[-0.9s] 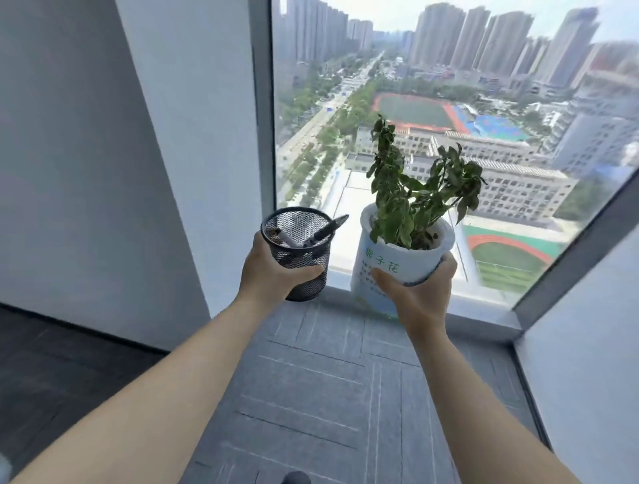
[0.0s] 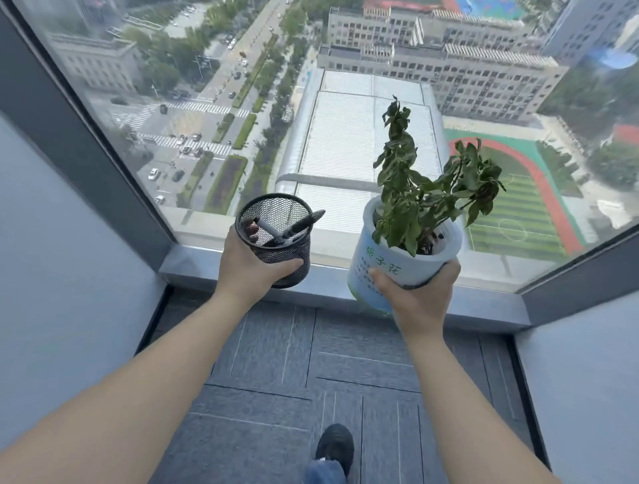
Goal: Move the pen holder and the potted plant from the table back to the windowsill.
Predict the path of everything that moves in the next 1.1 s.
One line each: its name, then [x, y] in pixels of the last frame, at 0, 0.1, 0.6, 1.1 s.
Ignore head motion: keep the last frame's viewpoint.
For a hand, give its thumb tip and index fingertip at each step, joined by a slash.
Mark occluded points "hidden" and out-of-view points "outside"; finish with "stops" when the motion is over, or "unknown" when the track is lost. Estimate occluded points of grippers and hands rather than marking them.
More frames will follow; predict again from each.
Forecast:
black mesh pen holder with pens: [277, 239] [293, 244] [305, 276] [306, 292]
leafy plant in white and blue pot: [409, 230] [402, 237] [359, 270] [356, 288]
left hand: [304, 262]/[262, 219] [315, 263]/[282, 226] [316, 287]/[300, 265] [313, 306]/[299, 282]
right hand: [370, 273]/[425, 241] [372, 271]/[416, 245] [340, 289]/[369, 273] [337, 306]/[366, 292]

